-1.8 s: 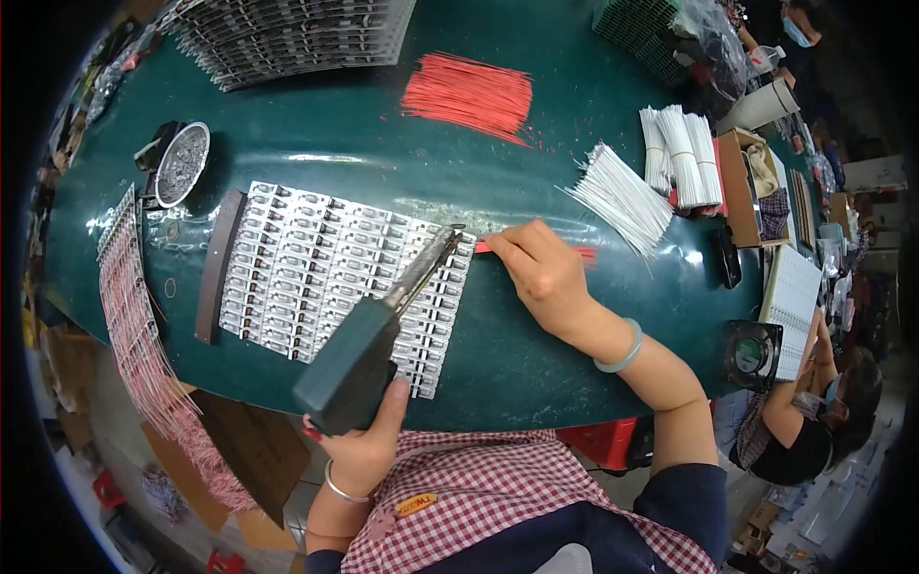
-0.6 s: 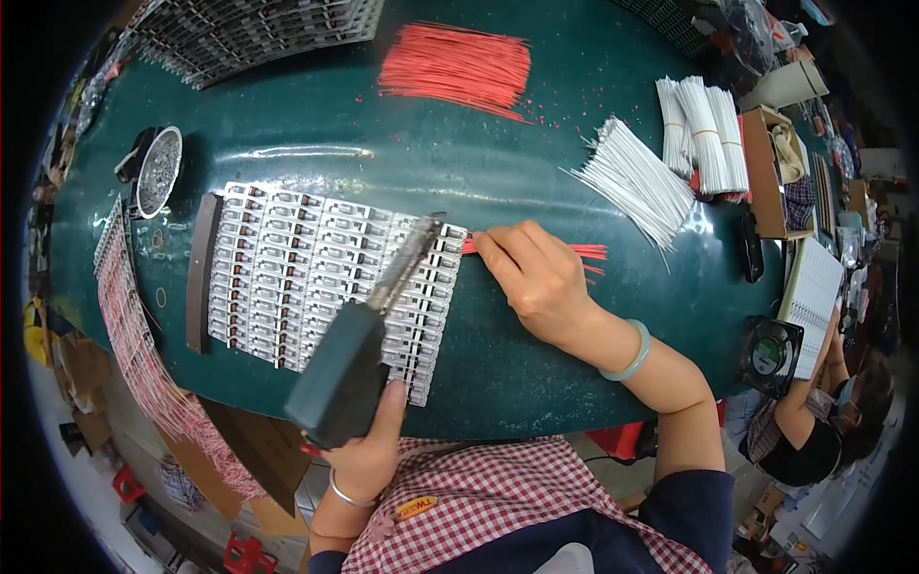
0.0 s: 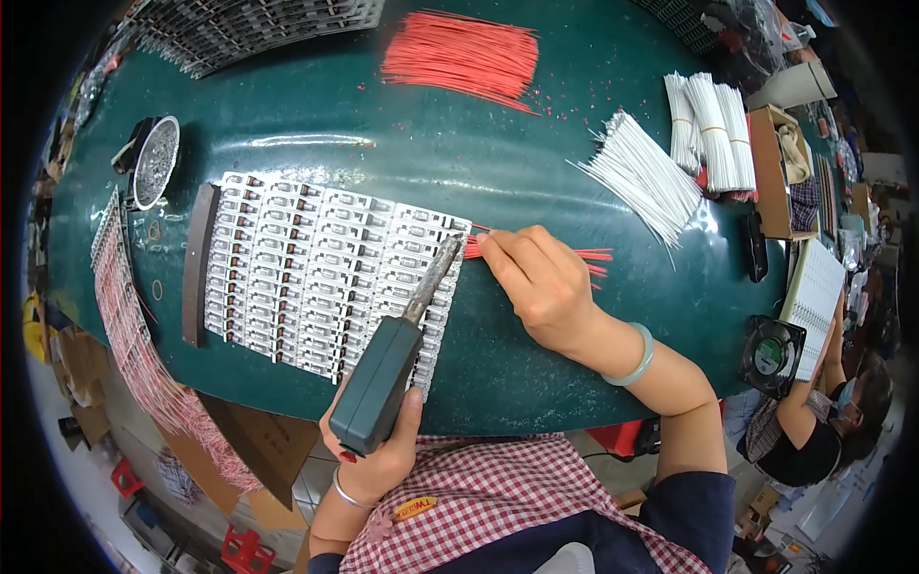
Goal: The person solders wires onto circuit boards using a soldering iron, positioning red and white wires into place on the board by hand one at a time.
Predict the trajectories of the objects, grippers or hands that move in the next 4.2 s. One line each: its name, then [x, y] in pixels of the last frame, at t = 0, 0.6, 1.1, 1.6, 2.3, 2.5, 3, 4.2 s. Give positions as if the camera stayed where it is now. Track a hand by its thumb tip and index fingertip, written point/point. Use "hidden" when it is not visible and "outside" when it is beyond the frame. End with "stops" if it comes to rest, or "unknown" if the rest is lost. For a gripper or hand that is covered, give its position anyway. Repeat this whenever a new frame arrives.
dark green soldering gun: [391, 356] [402, 356] [380, 367] [393, 368] [379, 380] [383, 383] [396, 379] [398, 390]
small bunch of red wires: [537, 253] [537, 253] [537, 254] [533, 266] [534, 266] [533, 276] [529, 279] [526, 290]
left hand: [412, 391]/[396, 369] [417, 389]/[404, 376] [409, 397]/[390, 378] [410, 401]/[398, 385] [407, 410]/[387, 385] [406, 411]/[387, 390] [411, 416]/[399, 399] [412, 421]/[400, 406]

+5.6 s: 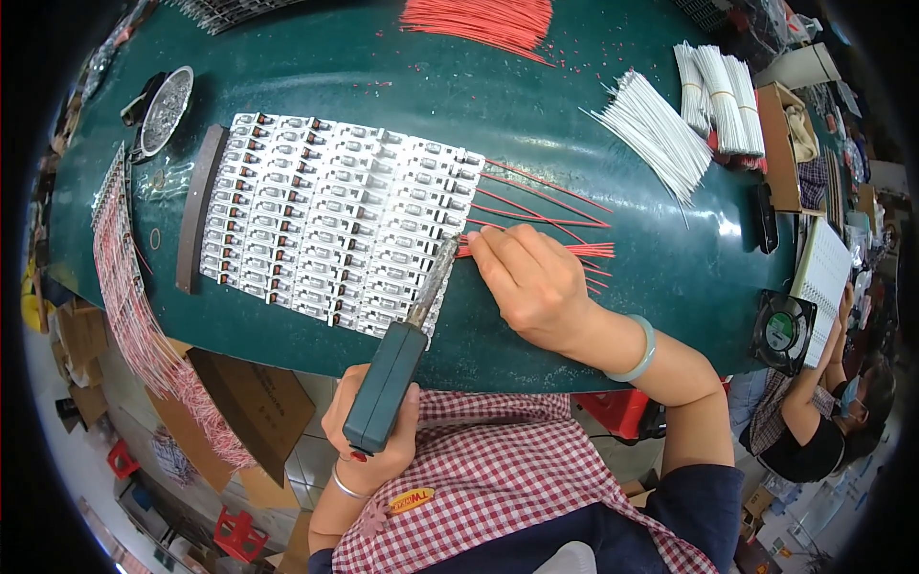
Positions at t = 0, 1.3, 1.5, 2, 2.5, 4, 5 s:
dark green soldering gun: [396, 357] [392, 367] [378, 377] [384, 380] [388, 378] [391, 386] [390, 396]
small bunch of red wires: [534, 251] [529, 261] [529, 263] [525, 275] [525, 275] [521, 295] [517, 302]
left hand: [408, 395]/[398, 382] [406, 402]/[395, 387] [400, 407]/[384, 390] [402, 412]/[386, 393] [404, 411]/[392, 395] [404, 416]/[393, 402] [399, 422]/[389, 407]
right hand: [488, 264]/[484, 236] [486, 279]/[480, 249] [488, 279]/[474, 247] [485, 290]/[477, 261] [485, 291]/[471, 260] [484, 304]/[467, 268] [480, 315]/[463, 283]

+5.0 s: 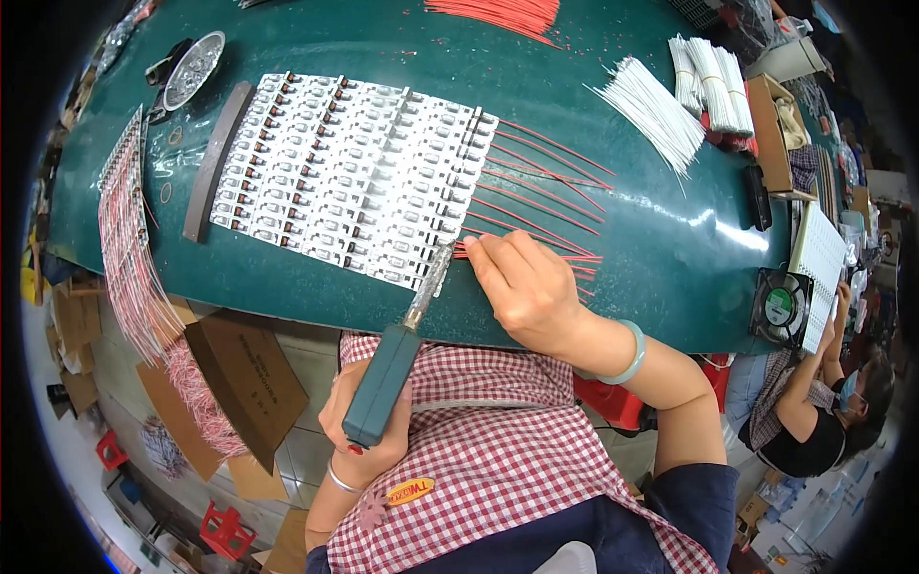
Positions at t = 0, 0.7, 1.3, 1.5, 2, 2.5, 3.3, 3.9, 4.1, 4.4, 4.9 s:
dark green soldering gun: [393, 357] [379, 371] [383, 375] [385, 372] [392, 370] [386, 373] [381, 374] [380, 382] [386, 381] [391, 378] [372, 386]
small bunch of red wires: [526, 260] [523, 267] [521, 271] [520, 271] [520, 273] [517, 273] [517, 275] stops
left hand: [402, 386]/[392, 368] [393, 400]/[380, 380] [398, 401]/[388, 385] [397, 400]/[387, 383] [400, 396]/[392, 382] [398, 401]/[386, 383] [396, 403]/[383, 385] [396, 410]/[381, 392] [398, 407]/[386, 389] [400, 405]/[390, 392] [390, 411]/[375, 394]
right hand: [488, 274]/[474, 238] [482, 277]/[477, 251] [484, 285]/[469, 253] [481, 285]/[468, 253] [474, 282]/[471, 260] [480, 285]/[467, 257] [478, 283]/[467, 257] [474, 295]/[471, 274] [475, 293]/[466, 268] stops

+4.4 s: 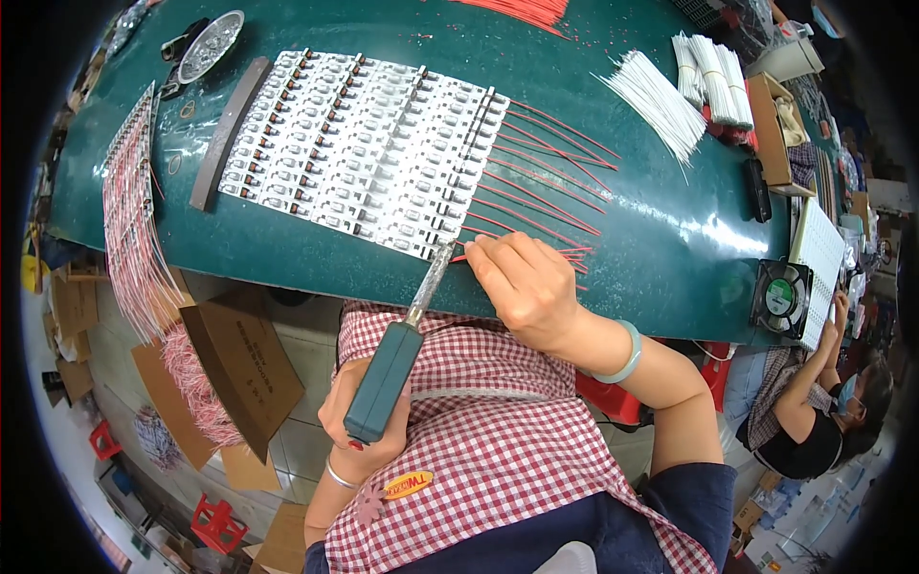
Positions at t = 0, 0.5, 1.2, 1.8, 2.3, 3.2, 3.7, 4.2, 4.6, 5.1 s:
dark green soldering gun: [393, 356] [374, 366] [382, 369] [387, 367] [386, 367] [369, 371] [384, 367] [349, 368] [318, 331] [305, 293]
small bunch of red wires: [521, 258] [521, 256] [512, 268] [515, 269] [513, 269] [512, 272] [512, 272] [516, 271] [617, 169] [530, 17]
left hand: [402, 385]/[392, 370] [391, 392]/[377, 374] [395, 395]/[382, 376] [397, 393]/[387, 376] [397, 393]/[386, 376] [387, 397]/[372, 376] [395, 393]/[384, 375] [382, 395]/[360, 365] [355, 363]/[322, 325] [343, 327]/[298, 283]
right hand: [482, 274]/[474, 242] [484, 273]/[473, 244] [478, 280]/[472, 257] [479, 279]/[469, 259] [479, 281]/[471, 260] [486, 274]/[472, 260] [480, 278]/[475, 264] [482, 278]/[477, 261] [584, 159]/[581, 154] [528, 20]/[518, 12]

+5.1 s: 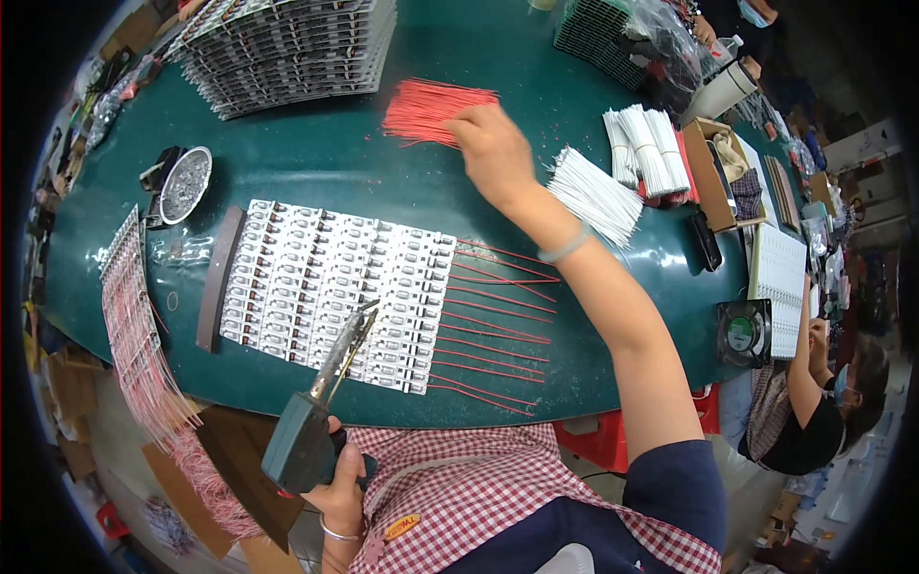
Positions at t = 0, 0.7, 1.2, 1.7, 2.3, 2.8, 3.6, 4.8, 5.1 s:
dark green soldering gun: [310, 422] [311, 411] [314, 413] [315, 459] [382, 486] [389, 482] [386, 484] [385, 479] [364, 467]
small bunch of white wires: [586, 205] [583, 202] [562, 223] [535, 295] [480, 398] [481, 395] [480, 394] [481, 381] [496, 360]
left hand: [347, 446]/[302, 413] [350, 437]/[311, 402] [358, 445]/[312, 406] [359, 485]/[323, 450] [399, 498]/[387, 487] [400, 491]/[391, 483] [400, 494]/[389, 485] [400, 489]/[388, 479] [388, 484]/[371, 467]
right hand: [461, 139]/[450, 132] [584, 178]/[579, 168] [534, 236]/[529, 227] [516, 303]/[497, 287] [458, 404]/[435, 387] [456, 405]/[438, 385] [455, 405]/[436, 384] [459, 395]/[439, 373] [471, 364]/[455, 345]

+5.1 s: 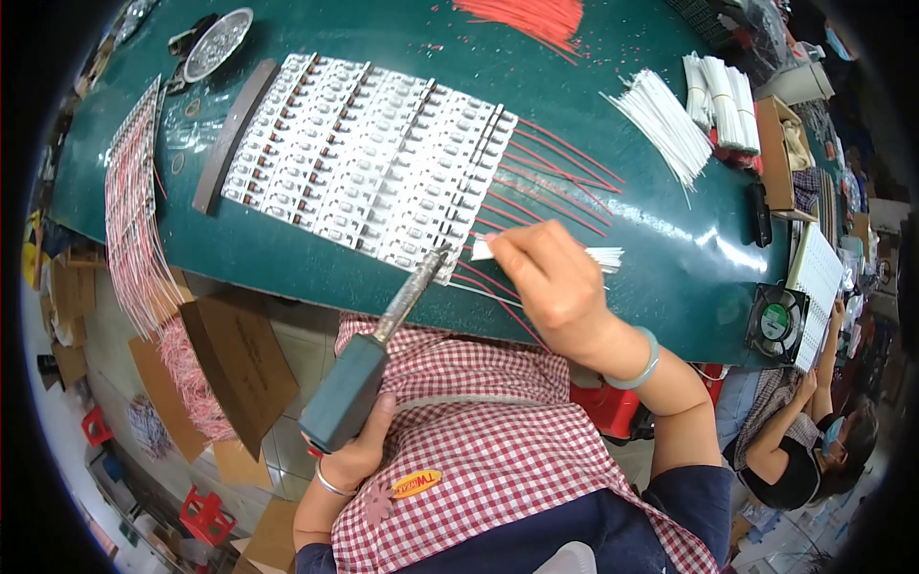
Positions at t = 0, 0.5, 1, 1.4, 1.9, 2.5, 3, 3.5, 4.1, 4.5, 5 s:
dark green soldering gun: [358, 367] [403, 231] [423, 234] [435, 234] [416, 244] [410, 248] [421, 247] [312, 243] [130, 165] [372, 276] [418, 266]
small bunch of white wires: [547, 255] [570, 167] [570, 169] [570, 171] [569, 172] [568, 175] [568, 177] [565, 177] [562, 177] [560, 187] [562, 189]
left hand: [381, 393]/[366, 369] [416, 282]/[407, 242] [438, 277]/[430, 257] [445, 271]/[438, 256] [436, 282]/[428, 265] [434, 289]/[425, 270] [438, 289]/[430, 268] [351, 270]/[329, 244] [183, 170]/[168, 161] [396, 316]/[372, 269] [430, 303]/[420, 284]
right hand: [510, 263]/[499, 233] [539, 173]/[529, 145] unknown

